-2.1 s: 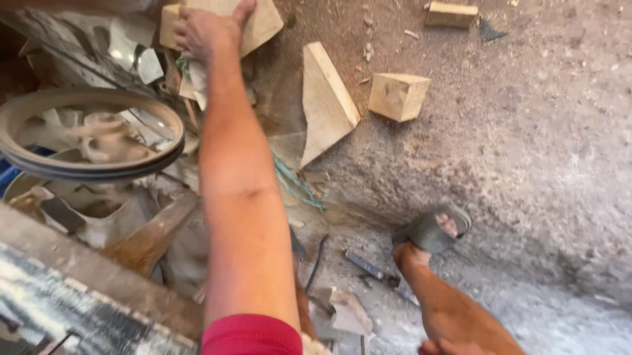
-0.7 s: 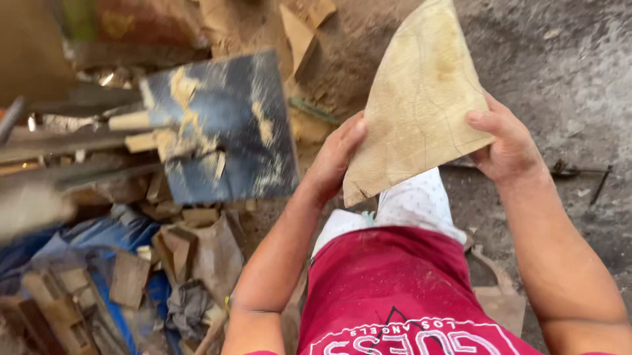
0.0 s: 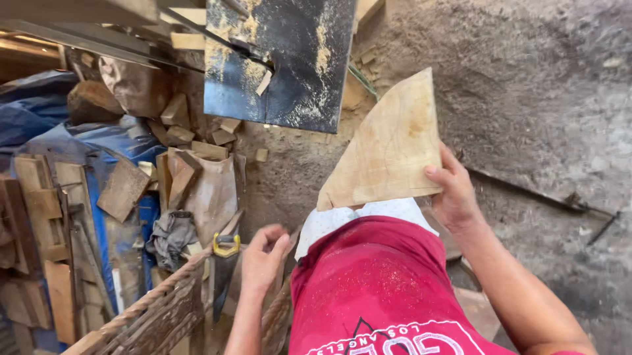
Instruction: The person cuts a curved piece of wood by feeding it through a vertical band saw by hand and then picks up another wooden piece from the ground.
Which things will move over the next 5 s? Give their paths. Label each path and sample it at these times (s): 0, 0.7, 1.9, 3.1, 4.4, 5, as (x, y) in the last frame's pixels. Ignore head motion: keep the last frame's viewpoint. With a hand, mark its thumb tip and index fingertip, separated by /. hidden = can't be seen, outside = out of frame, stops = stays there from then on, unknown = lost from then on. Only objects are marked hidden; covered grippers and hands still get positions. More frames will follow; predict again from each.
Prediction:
pale curved wooden board: (391, 148) (314, 144) (308, 133) (308, 129) (309, 124) (304, 121)
left hand: (290, 243)/(279, 229) (290, 195)/(272, 165) (295, 176)/(276, 149) (292, 174)/(273, 146) stops
right hand: (430, 172)/(421, 139) (341, 164)/(343, 136) (316, 155)/(333, 118) (316, 152)/(340, 116) (318, 152)/(344, 118) (314, 147)/(334, 109)

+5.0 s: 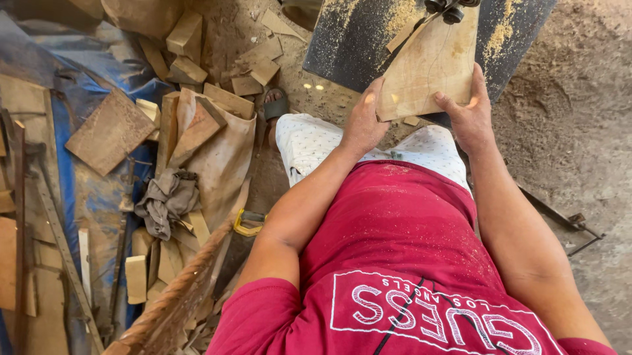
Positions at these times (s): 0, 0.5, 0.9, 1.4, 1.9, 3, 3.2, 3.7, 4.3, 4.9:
pale curved wooden board: (434, 63) (431, 53) (424, 46) (418, 35) (415, 31) (417, 84) (409, 100) (415, 99) (414, 88) (422, 90)
left hand: (386, 118)/(382, 76) (393, 115)/(378, 76) (397, 113)/(374, 75) (403, 102)/(371, 67) (405, 99)/(371, 65) (369, 127)/(362, 84) (355, 142)/(358, 95) (358, 132)/(359, 92) (356, 116)/(358, 70) (360, 115)/(367, 70)
right hand: (435, 97)/(470, 61) (436, 87)/(470, 43) (433, 78)/(469, 32) (434, 53)/(462, 3) (432, 47)/outside (409, 129)/(453, 86) (394, 145)/(442, 109) (394, 141)/(442, 113) (389, 131)/(444, 110) (393, 129)/(449, 108)

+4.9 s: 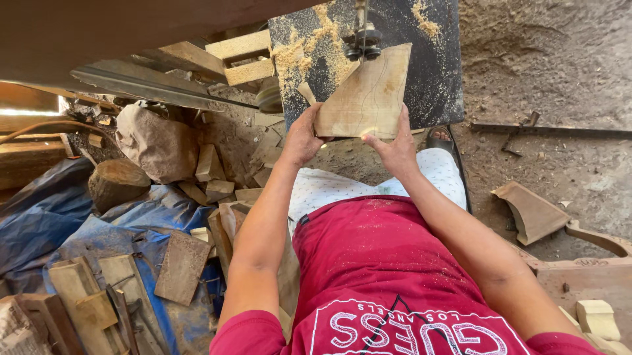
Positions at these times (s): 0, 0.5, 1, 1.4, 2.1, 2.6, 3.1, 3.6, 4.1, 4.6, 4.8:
pale curved wooden board: (371, 99) (373, 96) (373, 101) (370, 99) (371, 96) (368, 91) (369, 92) (368, 91) (365, 86) (361, 84) (360, 84)
left hand: (334, 139)/(323, 104) (342, 142)/(327, 108) (345, 146)/(327, 115) (348, 147)/(329, 119) (350, 142)/(328, 118) (347, 139)/(329, 117) (351, 151)/(329, 129) (340, 156)/(334, 137) (345, 155)/(334, 138) (347, 153)/(334, 137) (349, 151)/(336, 139)
right hand: (363, 137)/(404, 102) (372, 136)/(408, 96) (374, 139)/(405, 94) (378, 135)/(404, 88) (380, 133)/(398, 84) (381, 128)/(395, 77) (382, 125)/(391, 74) (384, 122)/(389, 70) (385, 116)/(389, 62) (381, 112)/(382, 55) (382, 111)/(386, 53)

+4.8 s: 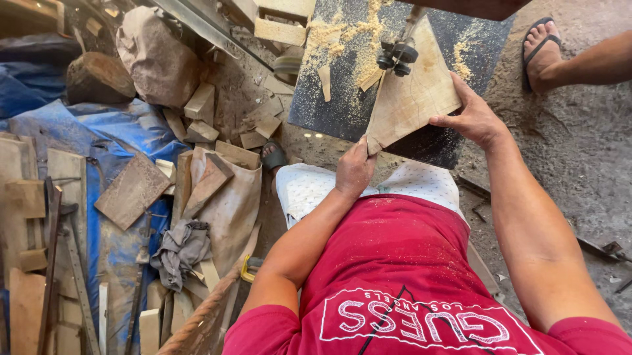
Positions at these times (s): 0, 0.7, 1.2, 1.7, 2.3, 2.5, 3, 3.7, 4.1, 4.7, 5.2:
left hand: (376, 151)/(367, 136) (376, 152)/(367, 135) (377, 151)/(368, 133) (381, 149)/(372, 131) (387, 148)/(375, 132) (388, 146)/(377, 131) (375, 158)/(370, 147) (364, 144)/(354, 123) (361, 141)/(354, 121) (350, 141)/(353, 118) (352, 136)/(354, 116)
right hand: (429, 125)/(448, 71) (432, 121)/(444, 74) (429, 117)/(445, 72) (431, 103)/(444, 64) (431, 90)/(443, 54) (432, 86)/(442, 52) (428, 118)/(439, 81) (410, 125)/(431, 75) (407, 124)/(430, 76) (407, 127)/(434, 82) (406, 129)/(440, 88)

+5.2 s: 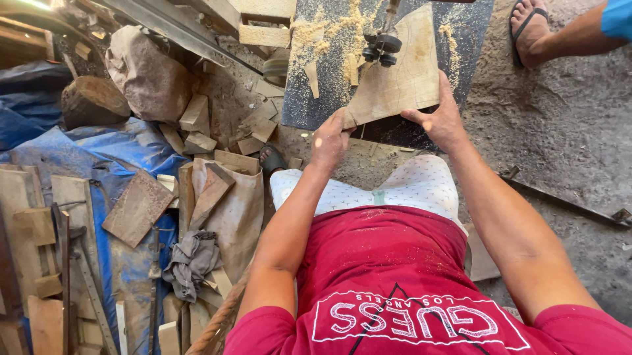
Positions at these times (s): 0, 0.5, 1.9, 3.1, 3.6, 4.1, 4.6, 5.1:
pale curved wooden board: (401, 77) (404, 80) (417, 75) (426, 73) (434, 72) (437, 72) stops
left hand: (346, 129)/(346, 108) (347, 127)/(348, 106) (352, 105)/(357, 84) (354, 95)/(365, 74) (360, 85)/(372, 70) (362, 91)/(372, 69) (369, 88)/(378, 68) (371, 88)/(379, 64)
right hand: (400, 115)/(431, 69) (401, 117)/(434, 74) (402, 112)/(449, 83) (404, 109)/(456, 89) (410, 105)/(464, 93) (412, 107)/(469, 94) (414, 107)/(471, 94) (417, 106)/(475, 93)

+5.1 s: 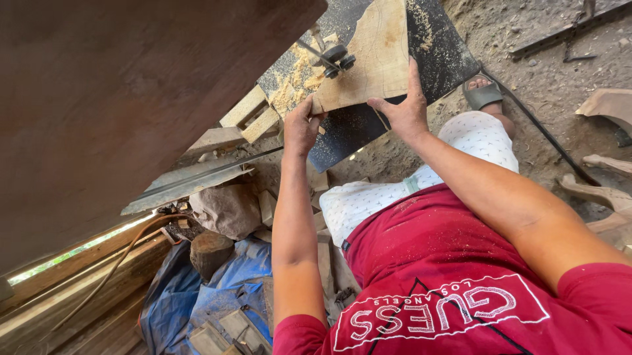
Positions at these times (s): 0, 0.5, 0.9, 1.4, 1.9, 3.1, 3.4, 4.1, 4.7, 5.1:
pale curved wooden board: (369, 65) (364, 58) (359, 62) (360, 59) (362, 52) (356, 55) (356, 47) (356, 51) (359, 53) (361, 57)
left hand: (325, 113)/(317, 91) (334, 121)/(324, 101) (337, 122)/(326, 105) (341, 123)/(326, 109) (341, 120)/(326, 106) (339, 123)/(326, 108) (336, 122)/(324, 104) (334, 119)/(322, 102) stops
right hand: (369, 100)/(412, 55) (374, 96)/(403, 41) (375, 93)/(394, 34) (381, 88)/(395, 26) (380, 83)/(389, 22) (376, 78)/(381, 14) (376, 72)/(381, 11) (373, 72)/(379, 9) (372, 69)/(381, 5) (371, 68)/(375, 18)

